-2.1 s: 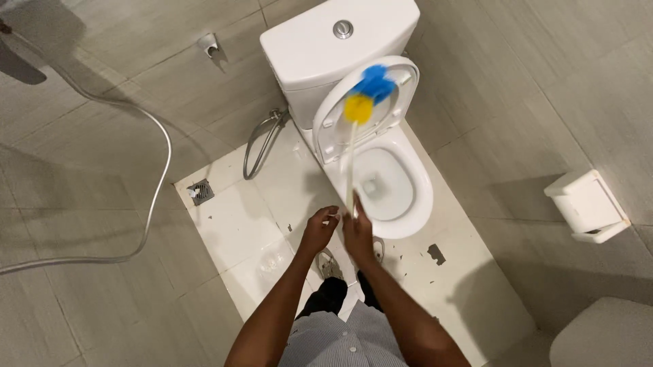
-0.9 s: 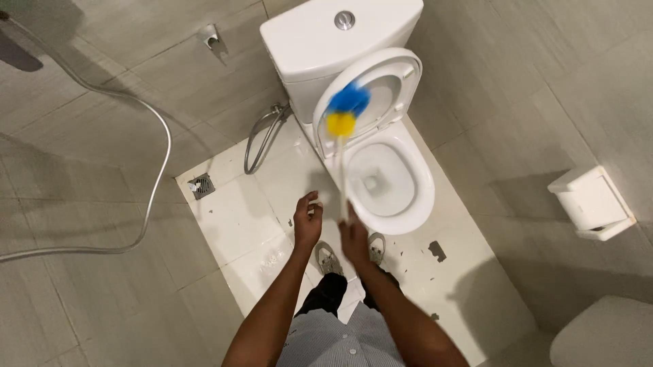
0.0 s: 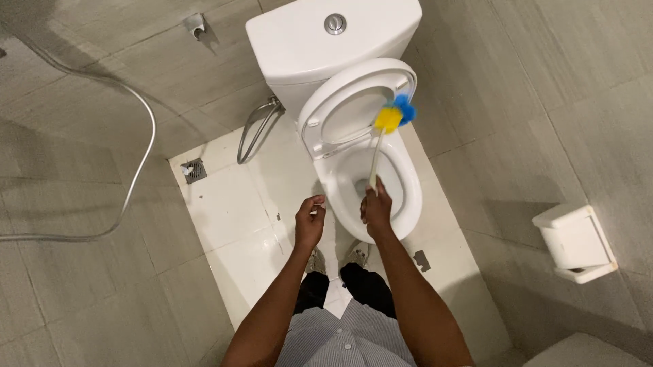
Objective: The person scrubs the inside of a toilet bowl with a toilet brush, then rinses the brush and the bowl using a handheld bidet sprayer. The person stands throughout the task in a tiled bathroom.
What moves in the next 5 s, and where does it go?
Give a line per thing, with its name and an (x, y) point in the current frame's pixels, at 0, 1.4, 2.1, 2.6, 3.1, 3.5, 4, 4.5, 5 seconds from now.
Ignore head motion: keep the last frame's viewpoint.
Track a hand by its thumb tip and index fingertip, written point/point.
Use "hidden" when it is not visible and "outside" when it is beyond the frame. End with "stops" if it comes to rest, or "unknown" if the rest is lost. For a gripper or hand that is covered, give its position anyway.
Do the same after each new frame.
blue and yellow toilet brush: (386, 125) (293, 166) (220, 134) (215, 123) (223, 118) (223, 117) (222, 122) (214, 114) (217, 119)
chrome bidet sprayer with hose: hidden hidden hidden (263, 89) (263, 89) (263, 89) (263, 89) (263, 83) (269, 65)
left hand: (322, 207)/(324, 197) (262, 184)/(263, 179) (244, 171)/(249, 178) (231, 143)/(238, 147) (235, 142)/(239, 142) (241, 144)/(235, 142) (241, 148)/(238, 141) (236, 142)/(233, 134) (240, 155)/(232, 142)
right hand: (373, 187)/(378, 174) (293, 219)/(300, 210) (241, 174)/(240, 170) (254, 125)/(254, 128) (255, 127)/(257, 130) (258, 130)/(260, 131) (259, 110)/(257, 113) (263, 100)/(260, 99) (248, 136)/(243, 137)

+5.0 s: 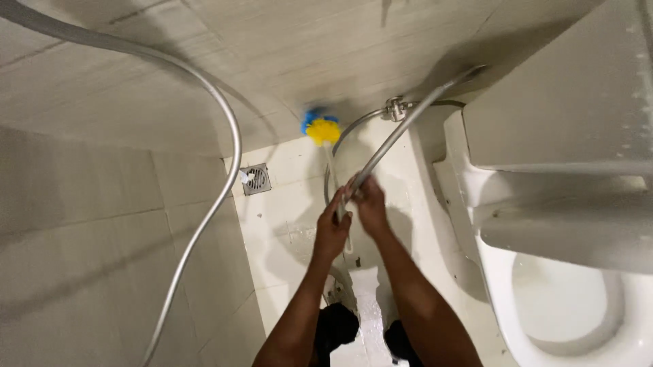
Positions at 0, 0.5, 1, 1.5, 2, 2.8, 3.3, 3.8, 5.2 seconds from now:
blue and yellow toilet brush: (325, 138) (347, 214) (414, 290) (471, 359) outside outside outside outside (507, 322)
chrome bidet sprayer with hose: (461, 79) (360, 173) (457, 356) outside outside outside outside outside (469, 350)
left hand: (351, 216)/(342, 186) (349, 275)/(347, 277) outside/(365, 360) outside outside outside outside outside/(490, 364) (465, 358)/(457, 344)
right hand: (367, 180)/(357, 178) (356, 288)/(350, 271) (439, 366)/(427, 361) outside outside outside (469, 362)/(465, 348) outside outside/(513, 365)

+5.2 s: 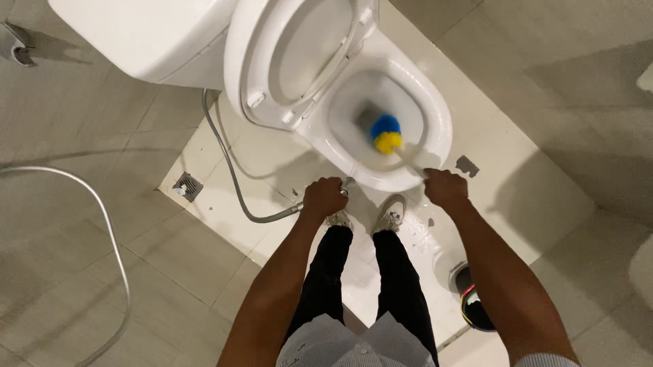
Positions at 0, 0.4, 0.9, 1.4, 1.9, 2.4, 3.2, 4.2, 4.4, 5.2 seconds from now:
blue and yellow toilet brush: (391, 146) (370, 156) (393, 151) (379, 139) (387, 96) (352, 96) (347, 129) (370, 154) (364, 160) (314, 185)
chrome bidet sprayer with hose: (344, 189) (350, 191) (345, 185) (337, 173) (341, 167) (337, 165) (343, 180) (346, 209) (330, 207) (317, 213)
left hand: (344, 197)/(338, 192) (348, 198)/(341, 193) (343, 191)/(336, 189) (340, 182)/(330, 181) (346, 174)/(335, 172) (343, 173)/(332, 173) (347, 188)/(338, 184) (346, 218)/(341, 208) (332, 216)/(325, 211) (320, 224)/(311, 218)
right hand: (423, 183)/(425, 175) (408, 194)/(403, 184) (439, 188)/(432, 178) (392, 180)/(395, 171) (397, 138)/(393, 137) (369, 155)/(372, 142) (379, 195)/(379, 175) (410, 198)/(408, 184) (411, 225)/(410, 209) (363, 258)/(364, 237)

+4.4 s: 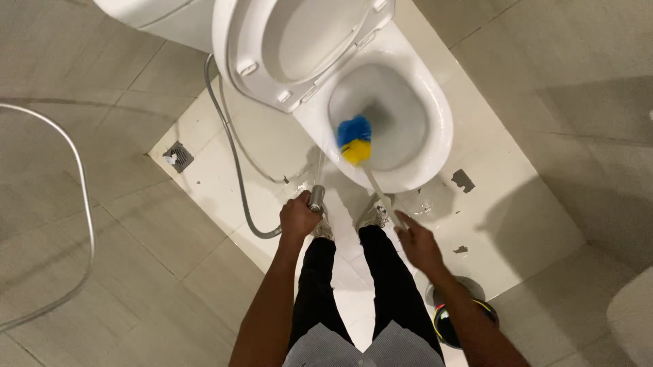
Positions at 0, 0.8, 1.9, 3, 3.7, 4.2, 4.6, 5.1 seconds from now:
blue and yellow toilet brush: (358, 156) (302, 174) (393, 185) (428, 76) (409, 69) (378, 86) (367, 83) (411, 101)
chrome bidet sprayer with hose: (316, 199) (303, 204) (362, 234) (339, 206) (332, 188) (331, 189) (330, 196) (343, 213)
left hand: (317, 208)/(311, 203) (304, 215)/(296, 207) (357, 245)/(357, 232) (346, 216)/(336, 205) (340, 199)/(327, 181) (338, 201)/(328, 187) (335, 208)/(328, 196) (344, 226)/(341, 213)
right hand: (396, 230)/(398, 213) (341, 256)/(346, 234) (406, 268)/(419, 252) (411, 163)/(424, 146) (406, 159)/(417, 142) (384, 175)/(393, 155) (374, 169)/(385, 148) (403, 189)/(414, 175)

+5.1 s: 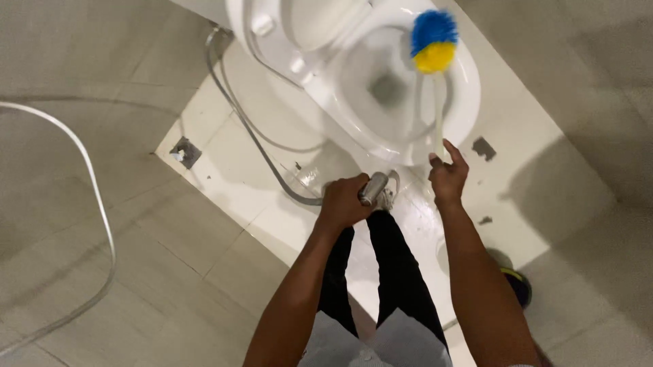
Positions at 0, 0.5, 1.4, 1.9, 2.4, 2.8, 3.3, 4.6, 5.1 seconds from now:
blue and yellow toilet brush: (436, 64) (437, 123) (455, 167) (423, 156) (399, 155) (395, 149) (418, 149) (389, 119) (428, 114)
chrome bidet sprayer with hose: (372, 189) (367, 206) (346, 211) (314, 202) (323, 207) (300, 197) (311, 201) (370, 183) (377, 185)
left hand: (376, 201)/(370, 189) (368, 223)/(363, 207) (349, 224)/(343, 213) (322, 209)/(316, 203) (328, 220)/(320, 209) (306, 207)/(302, 194) (313, 214)/(306, 209) (370, 199)/(363, 192) (375, 197)/(370, 189)
right hand: (430, 160)/(441, 144) (432, 199)/(442, 187) (448, 256)/(457, 240) (419, 236)/(424, 219) (408, 241)/(413, 224) (405, 232)/(411, 212) (414, 223)/(421, 206) (444, 150)/(434, 136) (478, 147)/(460, 135)

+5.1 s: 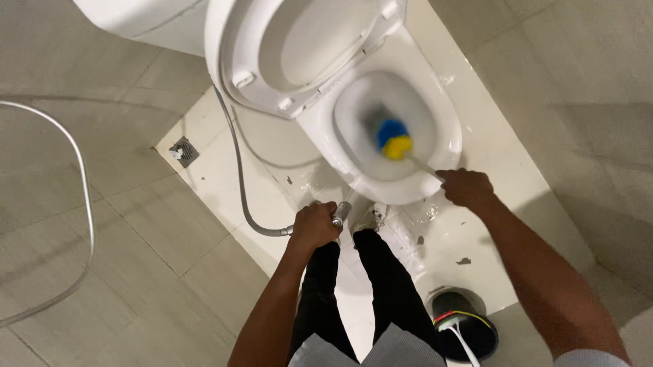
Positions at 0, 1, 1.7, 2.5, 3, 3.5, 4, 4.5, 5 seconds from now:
blue and yellow toilet brush: (401, 151) (380, 151) (377, 169) (415, 140) (395, 167) (403, 148) (420, 143) (381, 167) (420, 110)
chrome bidet sprayer with hose: (340, 215) (336, 218) (339, 215) (333, 209) (331, 209) (331, 211) (334, 215) (326, 205) (314, 191)
left hand: (336, 227)/(334, 218) (332, 231)/(328, 222) (334, 229)/(337, 210) (332, 224)/(332, 205) (328, 222)/(328, 207) (326, 224)/(329, 207) (329, 228)/(330, 213) (322, 221)/(321, 204) (316, 201)/(310, 192)
right hand: (442, 189)/(429, 175) (395, 195)/(394, 178) (427, 202)/(417, 189) (446, 190)/(446, 178) (432, 222)/(416, 200) (439, 217)/(440, 188) (438, 214)/(443, 191) (414, 223)/(415, 203) (432, 180)/(439, 162)

